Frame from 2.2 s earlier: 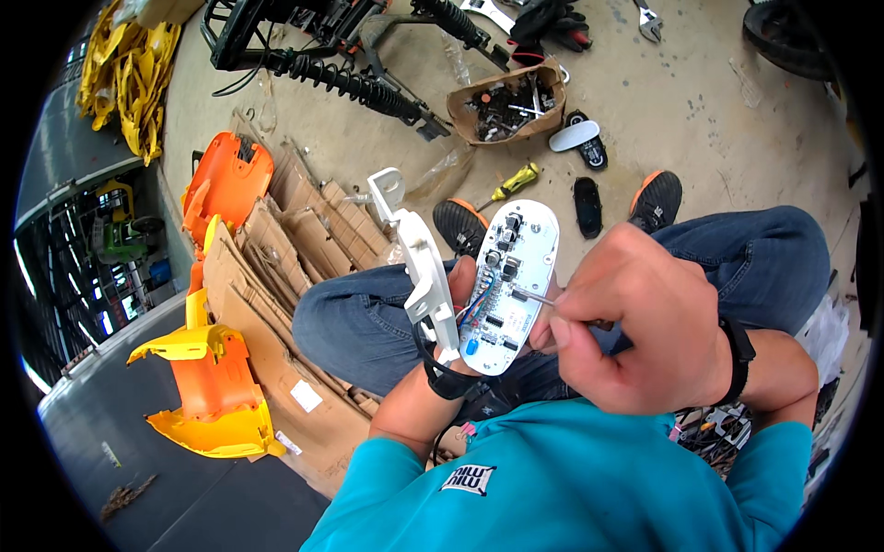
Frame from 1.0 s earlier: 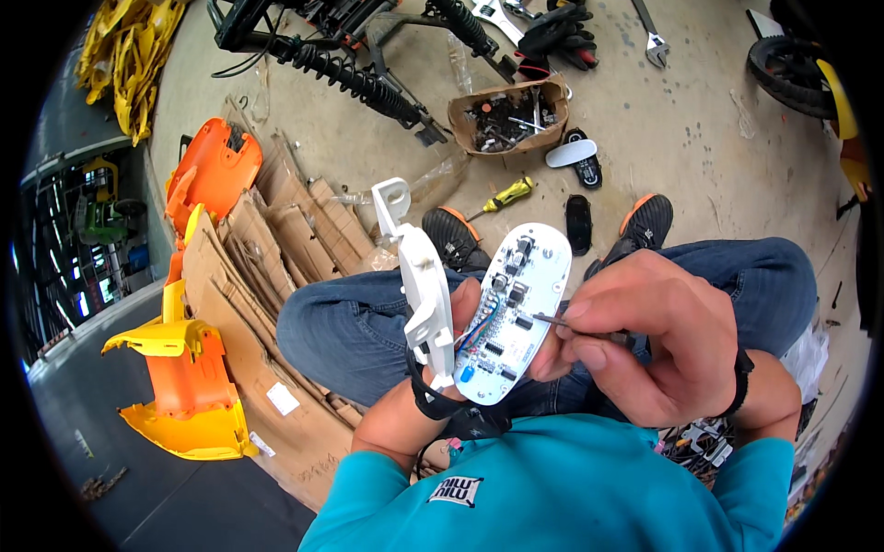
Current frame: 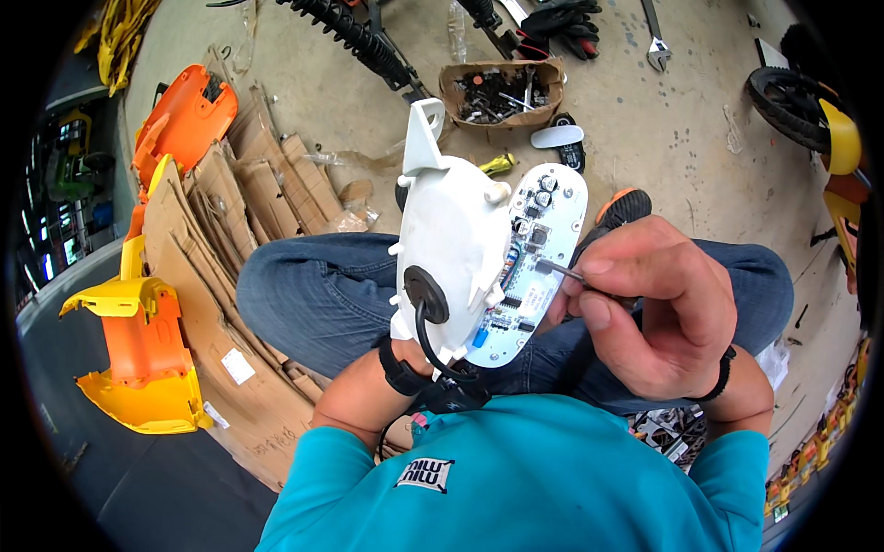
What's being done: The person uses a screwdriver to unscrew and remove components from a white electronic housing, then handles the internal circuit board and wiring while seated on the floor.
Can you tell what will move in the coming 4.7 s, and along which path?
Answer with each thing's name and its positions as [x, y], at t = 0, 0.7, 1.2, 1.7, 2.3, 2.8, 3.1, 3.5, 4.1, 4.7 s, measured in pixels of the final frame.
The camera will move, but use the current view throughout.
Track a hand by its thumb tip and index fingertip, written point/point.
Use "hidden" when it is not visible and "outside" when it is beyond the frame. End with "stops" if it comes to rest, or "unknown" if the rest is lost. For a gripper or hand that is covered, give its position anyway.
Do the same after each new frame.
white plastic housing with black cable: [450, 248] [459, 253] [460, 254] [460, 253] [461, 256] [461, 254] [460, 254] [456, 254] [447, 260] [437, 267]
left hand: [500, 275]/[548, 237] [501, 289]/[536, 228] [523, 289]/[545, 230] [524, 286]/[544, 231] [526, 287]/[543, 231] [525, 285]/[542, 229] [523, 285]/[540, 229] [505, 267]/[543, 229] unknown
right hand: [582, 302]/[597, 275] [592, 295]/[594, 272] [592, 293]/[596, 273] [589, 291]/[596, 275] [593, 289]/[600, 272] [594, 292]/[599, 274] [590, 287]/[599, 272] [591, 288]/[601, 274] [593, 290]/[602, 276] [610, 293]/[621, 262]

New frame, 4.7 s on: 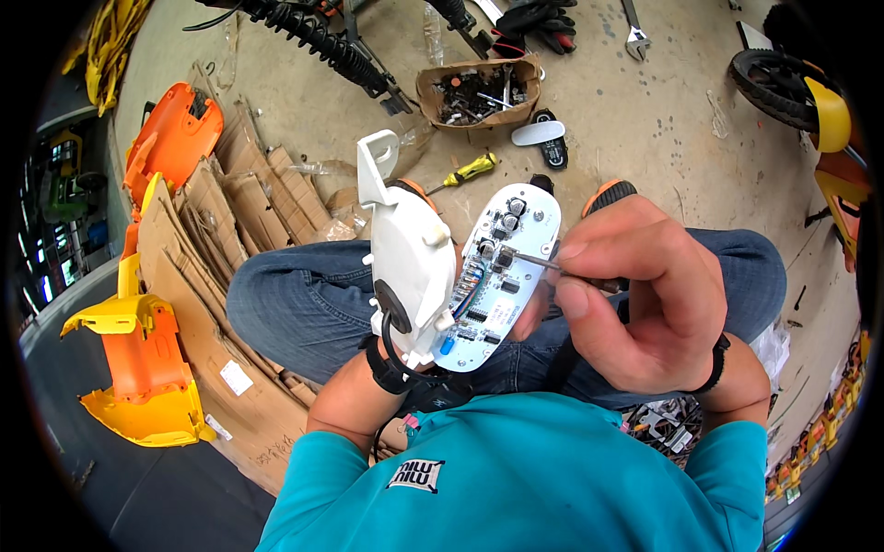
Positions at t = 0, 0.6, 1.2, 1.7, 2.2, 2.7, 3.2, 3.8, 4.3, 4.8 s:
small metal screwdriver: [557, 266] [547, 278] [552, 266] [556, 264] [579, 256] [598, 267] [598, 263] [584, 260] stops
left hand: [409, 241]/[513, 234] [427, 258]/[543, 264] [421, 230]/[526, 244] [409, 231]/[514, 231] [427, 225]/[540, 257] [441, 250]/[537, 273] [439, 234]/[541, 298] [415, 221]/[534, 275] [421, 213]/[530, 309] [425, 211]/[531, 314]
right hand: [575, 286]/[581, 254] [560, 301]/[570, 272] [560, 285]/[569, 258] [561, 278]/[574, 253] [578, 267]/[598, 245] [590, 278]/[613, 252] [593, 278]/[613, 249] [588, 274]/[601, 244] [583, 275]/[599, 248] [574, 271]/[594, 250]

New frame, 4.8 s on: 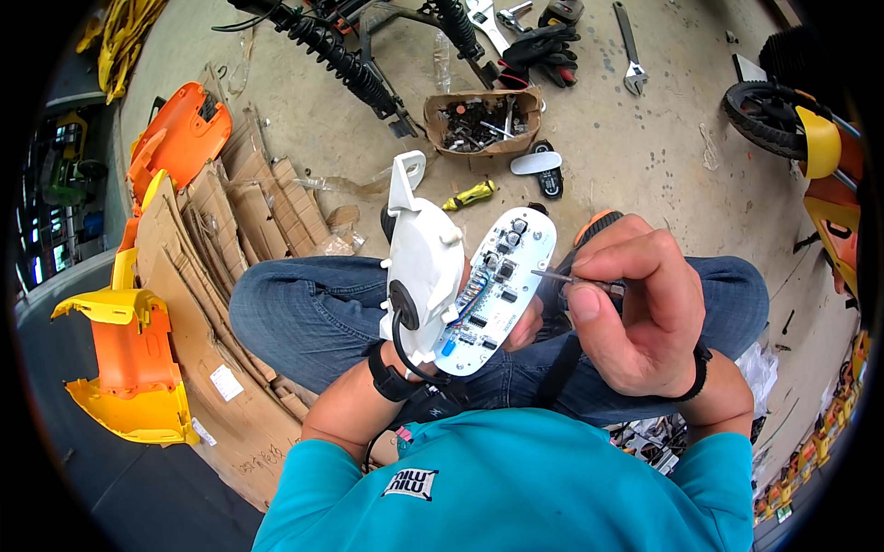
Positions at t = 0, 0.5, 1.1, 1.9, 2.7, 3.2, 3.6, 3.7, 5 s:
white plastic housing with black cable: [424, 272] [426, 272] [428, 271] [428, 271] [432, 272] [434, 269] [434, 268] [434, 267] [433, 254]
left hand: [438, 230]/[530, 328] [442, 231]/[529, 333] [433, 235]/[533, 307] [436, 253]/[538, 277] [437, 237]/[538, 279] [440, 237]/[541, 284] [434, 236]/[535, 285] [436, 237]/[535, 283] [435, 229]/[524, 269]

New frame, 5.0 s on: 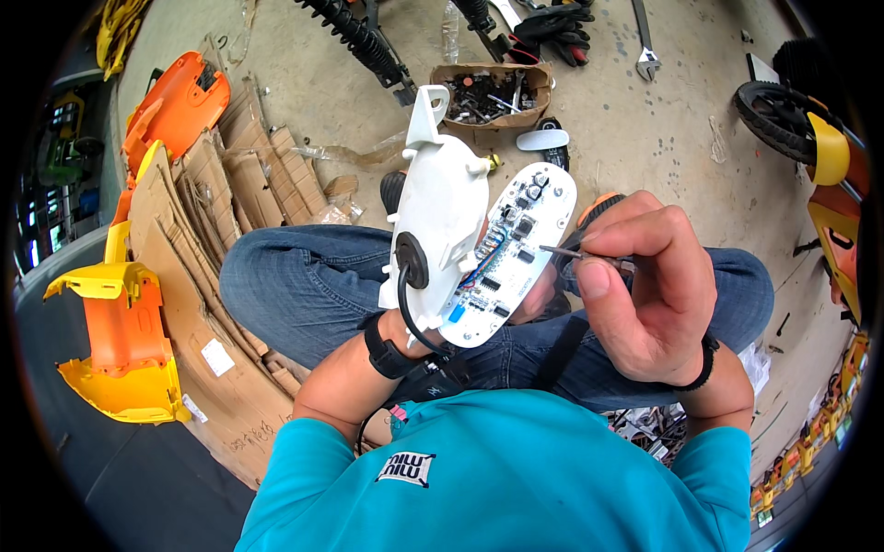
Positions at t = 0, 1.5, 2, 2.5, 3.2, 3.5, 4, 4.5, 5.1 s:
white plastic housing with black cable: [441, 221] [444, 212] [448, 209] [449, 207] [451, 206] [451, 206] [449, 205] [443, 204] [452, 214]
small metal screwdriver: [586, 255] [579, 258] [577, 257] [574, 259] [572, 261] [571, 261] [570, 262] [570, 262] [560, 256]
left hand: [443, 195]/[538, 242] [447, 196]/[530, 223] [474, 230]/[532, 222] [476, 222]/[536, 215] [477, 220]/[537, 213] [476, 218]/[539, 211] stops

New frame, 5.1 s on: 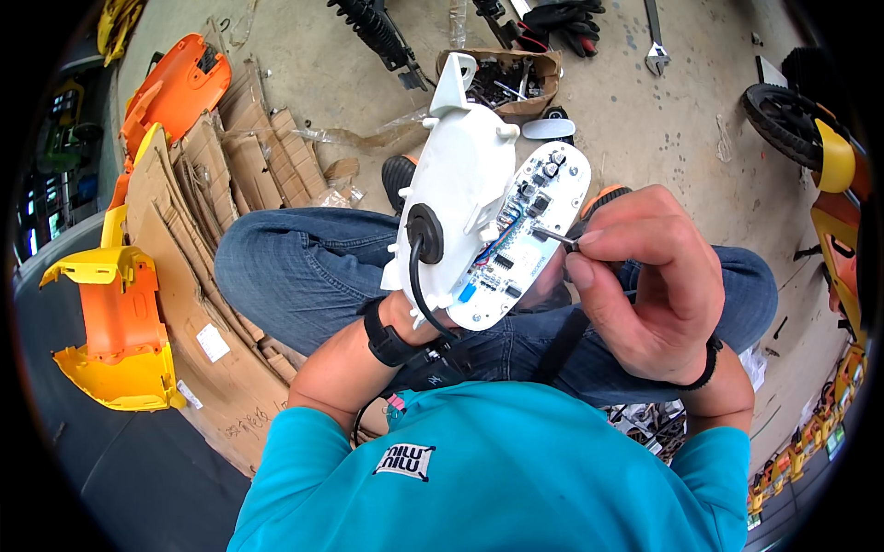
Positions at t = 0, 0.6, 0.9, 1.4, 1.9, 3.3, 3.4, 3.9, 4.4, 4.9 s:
white oval circuit board: [522, 236] [519, 233] [512, 231] [493, 247] [495, 344] [524, 282] [526, 287] [528, 256] [530, 218] [507, 226]
white plastic housing with black cable: [459, 197] [454, 192] [444, 183] [400, 193] [341, 350] [517, 217] [526, 219] [532, 234] [572, 300] [578, 294]
small metal screwdriver: [573, 243] [565, 248] [561, 249] [553, 261] [613, 351] [626, 156] [621, 163] [569, 158] [638, 260] [658, 266]
left hand: [477, 200]/[551, 196] [474, 192]/[551, 191] [448, 181]/[527, 177] [427, 187]/[522, 190] [376, 329]/[493, 369] [517, 218]/[554, 194] [522, 216]/[555, 191] [540, 209]/[563, 197] [538, 181]/[545, 244] [494, 160]/[549, 237]
right hand: [579, 263]/[593, 243] [572, 274]/[589, 254] [569, 275]/[584, 253] [579, 285]/[592, 263] [615, 382]/[663, 326] [656, 181]/[622, 140] [634, 176]/[604, 138] [614, 197]/[602, 158] [656, 263]/[662, 254] [686, 258]/[687, 268]

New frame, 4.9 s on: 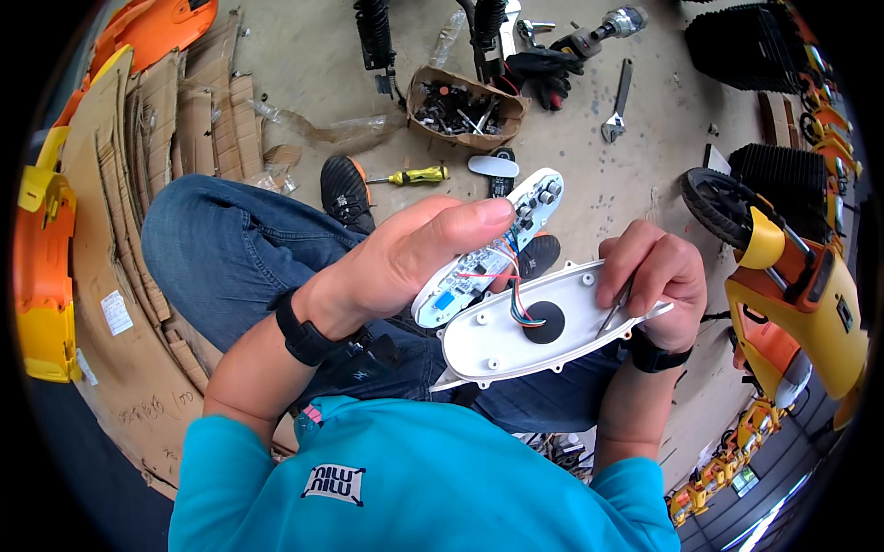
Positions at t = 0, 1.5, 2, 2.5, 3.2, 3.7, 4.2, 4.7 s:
white oval circuit board: [489, 251] [481, 230] [482, 231] [482, 233] [483, 235] [485, 237] [486, 239] [497, 263]
white plastic housing with black cable: [541, 323] [552, 267] [554, 270] [554, 274] [555, 274] [555, 276] [556, 279] [559, 305]
small metal screwdriver: [616, 306] hidden hidden hidden [656, 203] [653, 199] [662, 196] [638, 215]
left hand: [503, 189]/[517, 268] [469, 167]/[511, 216] [471, 171]/[516, 223] [470, 171]/[518, 224] [475, 174]/[519, 228] [475, 177]/[518, 231] [478, 180]/[520, 232] [502, 206]/[529, 261]
right hand: [643, 303]/[639, 311] [686, 208]/[668, 189] [673, 205]/[659, 196] [675, 217]/[654, 215] [662, 210]/[658, 201] [668, 212]/[656, 186] [676, 220]/[661, 176] [652, 237]/[641, 196]

